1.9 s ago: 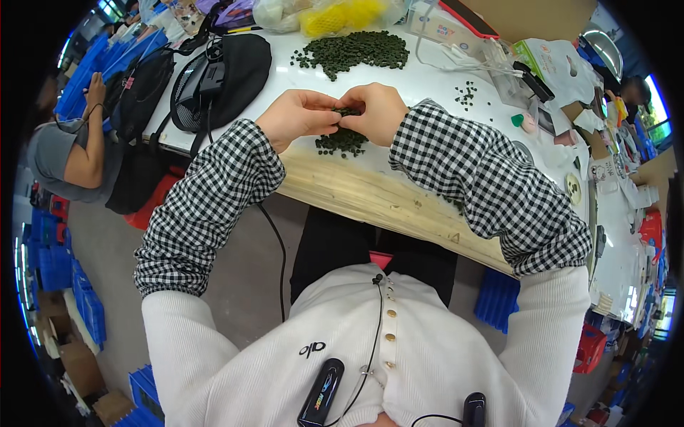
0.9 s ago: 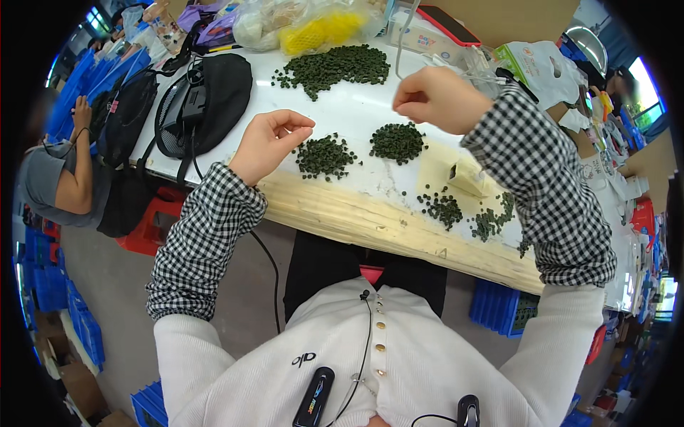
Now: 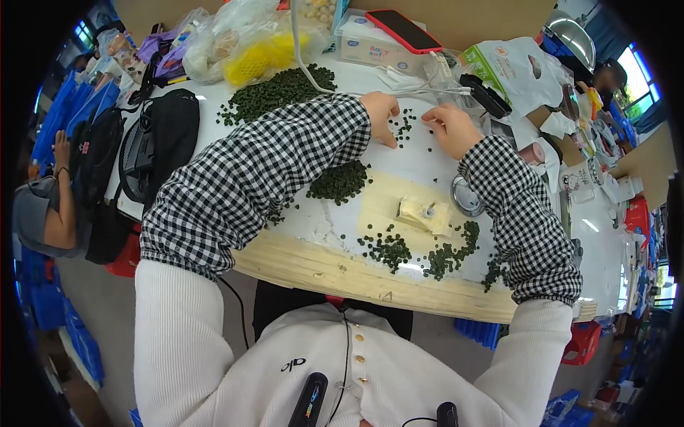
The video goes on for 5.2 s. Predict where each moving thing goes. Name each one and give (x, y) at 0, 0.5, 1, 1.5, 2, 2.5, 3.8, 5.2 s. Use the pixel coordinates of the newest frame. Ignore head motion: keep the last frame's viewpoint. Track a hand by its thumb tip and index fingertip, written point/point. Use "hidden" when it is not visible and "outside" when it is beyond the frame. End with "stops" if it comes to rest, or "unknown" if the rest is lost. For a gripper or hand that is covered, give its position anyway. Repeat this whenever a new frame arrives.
handful of small dark green discs: (405, 124) (406, 129) (410, 133) (414, 135) (409, 136) (410, 137) (408, 96) hidden
left hand: (391, 146)/(393, 116) (399, 144)/(399, 126) (397, 144)/(401, 127) (396, 145)/(402, 124) (395, 147)/(400, 127) (399, 143)/(401, 128) (410, 81)/(417, 96) (285, 181)/(284, 211)
right hand: (435, 126)/(426, 119) (419, 125)/(404, 119) (431, 128)/(414, 115) (431, 145)/(421, 126) (419, 151)/(415, 131) (417, 153)/(411, 129) (417, 100)/(418, 93) (409, 149)/(399, 141)

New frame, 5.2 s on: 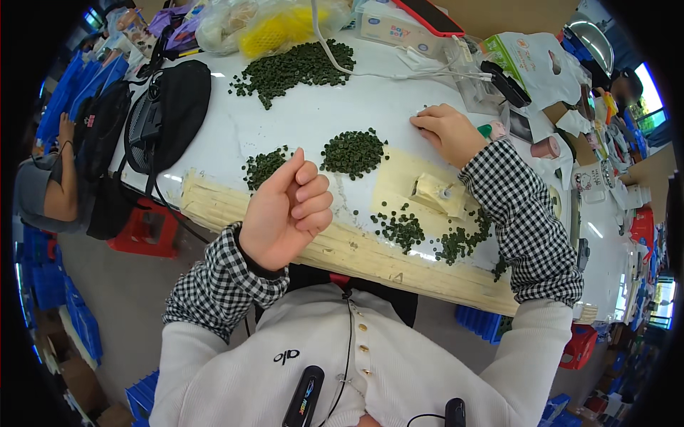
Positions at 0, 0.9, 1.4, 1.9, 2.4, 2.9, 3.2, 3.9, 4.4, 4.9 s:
handful of small dark green discs: hidden (384, 170) (366, 189) (350, 204) (353, 217) (319, 221) (313, 219) (312, 222) (294, 220) (302, 227)
left hand: (300, 150)/(297, 180) (371, 138)/(403, 141) (365, 168)/(386, 158) (346, 180)/(369, 179) (357, 191)/(380, 189) (323, 195)/(337, 197) (313, 196)/(329, 199) (313, 199)/(330, 198) (294, 199)/(305, 206) (305, 198)/(322, 197)
right hand: (426, 130)/(417, 121) (420, 134)/(412, 125) (445, 106)/(446, 102) (428, 117)/(431, 114) (444, 105)/(447, 101) (429, 106)/(431, 105) (438, 101)/(439, 100) (467, 246)/(466, 236) (467, 246)/(467, 240) (453, 242)/(454, 234)

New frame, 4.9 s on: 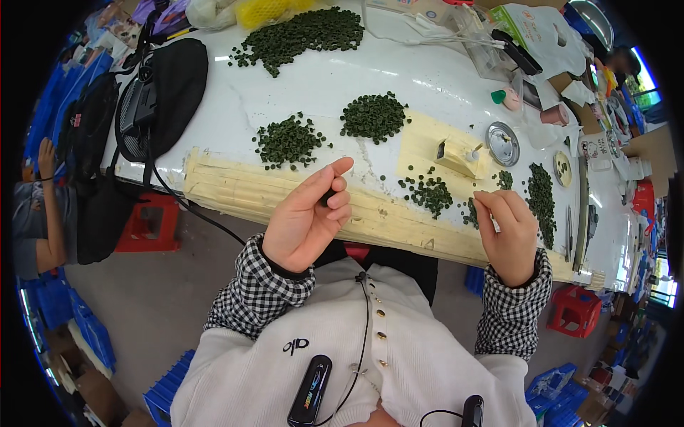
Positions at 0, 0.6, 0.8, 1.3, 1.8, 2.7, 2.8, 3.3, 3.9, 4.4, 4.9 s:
handful of small dark green discs: (326, 197) hidden hidden hidden hidden hidden hidden (367, 188) (382, 191) (393, 194) (386, 191)
left hand: (327, 166)/(346, 164) (358, 176)/(372, 175) (367, 176)/(383, 173) (380, 180)/(394, 183) (382, 181)/(396, 187) (378, 179)/(393, 185) (375, 181)/(390, 185) (386, 183)/(395, 177) (385, 184)/(397, 180) (422, 185)/(431, 185) (415, 182)/(425, 180)
right hand: (482, 206)/(484, 198) (484, 210)/(489, 204) (486, 213)/(491, 206) (471, 215)/(473, 210) (536, 420)/(498, 425) (581, 367)/(519, 411) (585, 342)/(528, 374) (470, 218)/(472, 214) (460, 213)/(463, 211) (451, 207)/(458, 199) (443, 199)/(449, 191)

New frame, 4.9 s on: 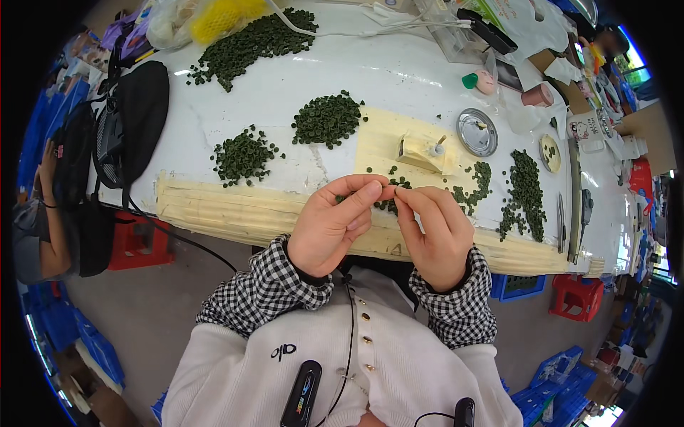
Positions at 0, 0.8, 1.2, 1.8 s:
handful of small dark green discs: (341, 199) (346, 205) (343, 203) (352, 212)
small dark green disc: hidden (392, 199) (388, 195) (396, 215)
left hand: (371, 186)/(385, 182) (379, 206)/(385, 194) (379, 205)/(382, 193) (385, 217)/(396, 213)
right hand: (404, 201)/(408, 193) (401, 206)/(407, 196) (399, 213)/(402, 203) (404, 216)/(406, 204)

